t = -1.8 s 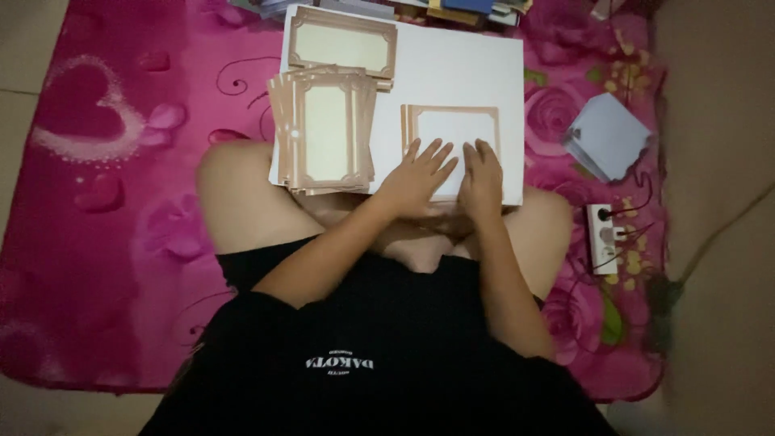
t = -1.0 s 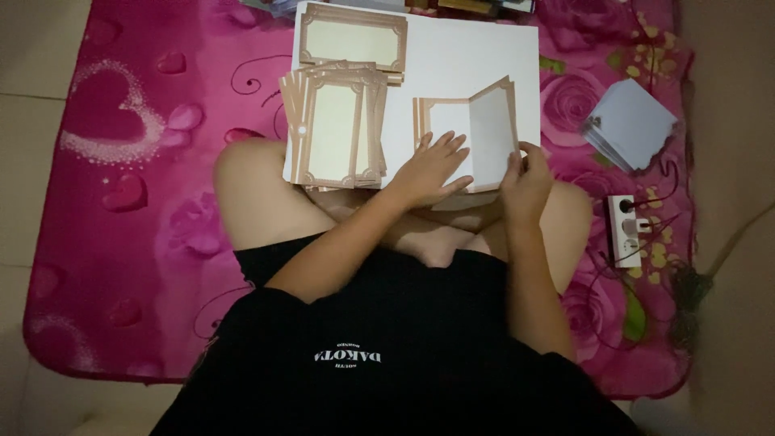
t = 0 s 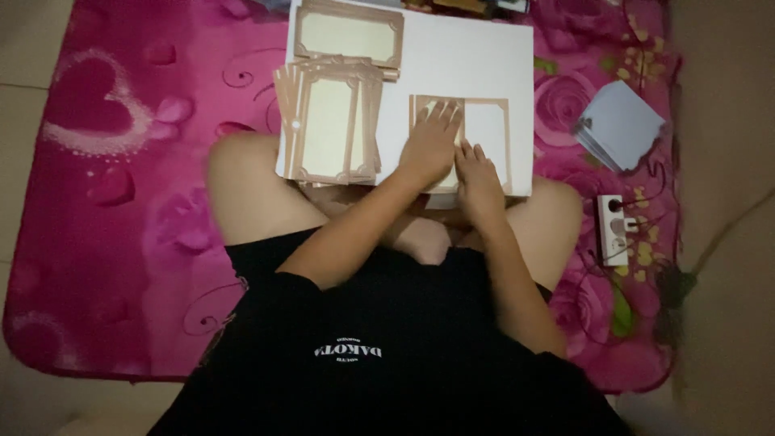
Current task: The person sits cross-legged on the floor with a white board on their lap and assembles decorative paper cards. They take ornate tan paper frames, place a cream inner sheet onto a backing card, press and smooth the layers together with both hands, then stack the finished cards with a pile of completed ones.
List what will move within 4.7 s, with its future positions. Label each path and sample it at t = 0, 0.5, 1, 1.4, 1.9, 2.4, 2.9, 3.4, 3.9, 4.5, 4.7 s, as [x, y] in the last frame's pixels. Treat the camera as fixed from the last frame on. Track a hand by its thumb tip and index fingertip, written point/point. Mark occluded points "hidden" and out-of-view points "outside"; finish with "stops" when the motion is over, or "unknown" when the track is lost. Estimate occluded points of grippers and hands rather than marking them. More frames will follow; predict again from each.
left hand: [449, 141]/[463, 113] [453, 138]/[459, 109] [447, 137]/[455, 108] [452, 138]/[459, 108] [456, 130]/[458, 103] [453, 128]/[455, 100] [452, 133]/[455, 101] [450, 131]/[454, 101] [449, 132]/[453, 101] [457, 121]/[458, 93] [459, 126]/[463, 100]
right hand: [466, 177]/[455, 147] [464, 175]/[464, 144] [462, 159]/[463, 129] [464, 134]/[463, 105] [460, 142]/[462, 114] [462, 148]/[463, 119] [462, 158]/[463, 131] [462, 154]/[464, 125] [462, 156]/[464, 127] [464, 156]/[463, 128] [463, 146]/[465, 118]

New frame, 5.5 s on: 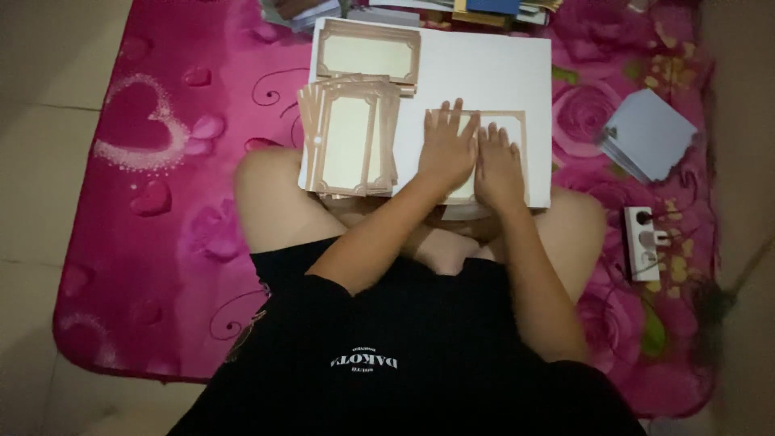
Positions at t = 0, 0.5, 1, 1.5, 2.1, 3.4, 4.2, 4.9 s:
tan-framed cream folding card: [451, 155] [448, 157] [450, 156] [456, 157] [407, 154] [367, 135] stops
tan-framed cream folding card: [503, 136] [503, 136] [503, 136] [503, 136] [503, 136] [478, 147] [477, 153] [451, 152]
left hand: [473, 138]/[476, 115] [471, 144]/[469, 112] [474, 139]/[472, 113] [482, 161]/[482, 134] [413, 171]/[434, 156] [474, 207]/[486, 172] [473, 190]/[483, 167] [492, 145]/[492, 130]
right hand: [480, 159]/[482, 130] [475, 143]/[478, 115] [477, 143]/[482, 117] [486, 158]/[492, 128] [496, 162]/[505, 141] [531, 164]/[531, 150] [528, 166]/[537, 151] [473, 195]/[479, 152]

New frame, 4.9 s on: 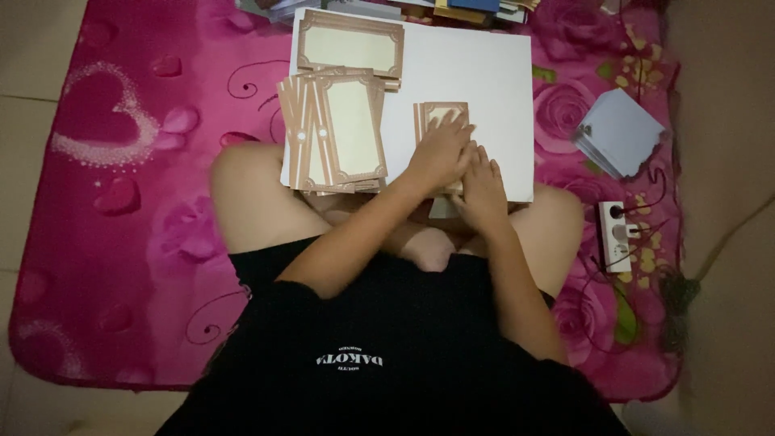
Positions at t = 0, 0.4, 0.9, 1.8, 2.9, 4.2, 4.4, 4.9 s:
left hand: [474, 144]/[473, 129] [459, 137]/[468, 118] [458, 141]/[461, 108] [471, 132]/[468, 98] [470, 131]/[467, 103] [458, 134]/[457, 104] [458, 134]/[457, 104] [461, 141]/[455, 108]
right hand: [454, 193]/[461, 151] [469, 161]/[469, 129] [470, 150]/[470, 120] [474, 169]/[476, 138] [482, 189]/[479, 149] [471, 144]/[469, 118] [461, 130]/[465, 103] [466, 131]/[467, 103]

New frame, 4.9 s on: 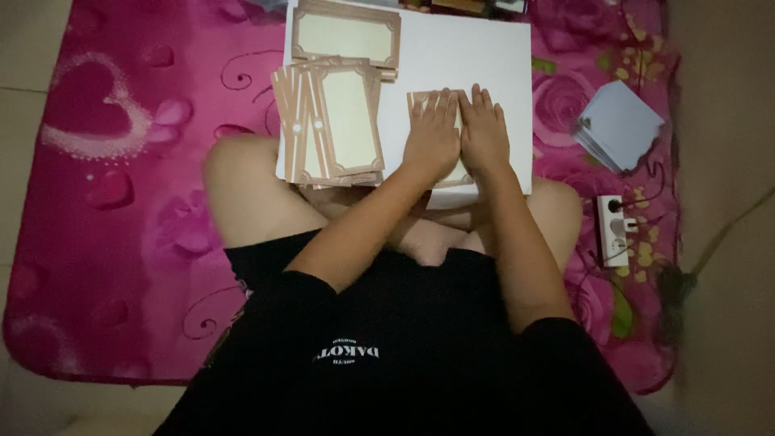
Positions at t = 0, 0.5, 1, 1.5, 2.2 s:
tan-framed cream folding card: [436, 138] [433, 134] [435, 139] [432, 164] [344, 126]
left hand: [456, 131]/[450, 97] [461, 123]/[456, 93] [460, 125]/[455, 93] [443, 190]/[460, 173] [285, 111]/[255, 105]
right hand: [461, 120]/[461, 92] [463, 135]/[465, 106] [470, 161]/[467, 129] [499, 142]/[486, 138] [364, 133]/[380, 101]

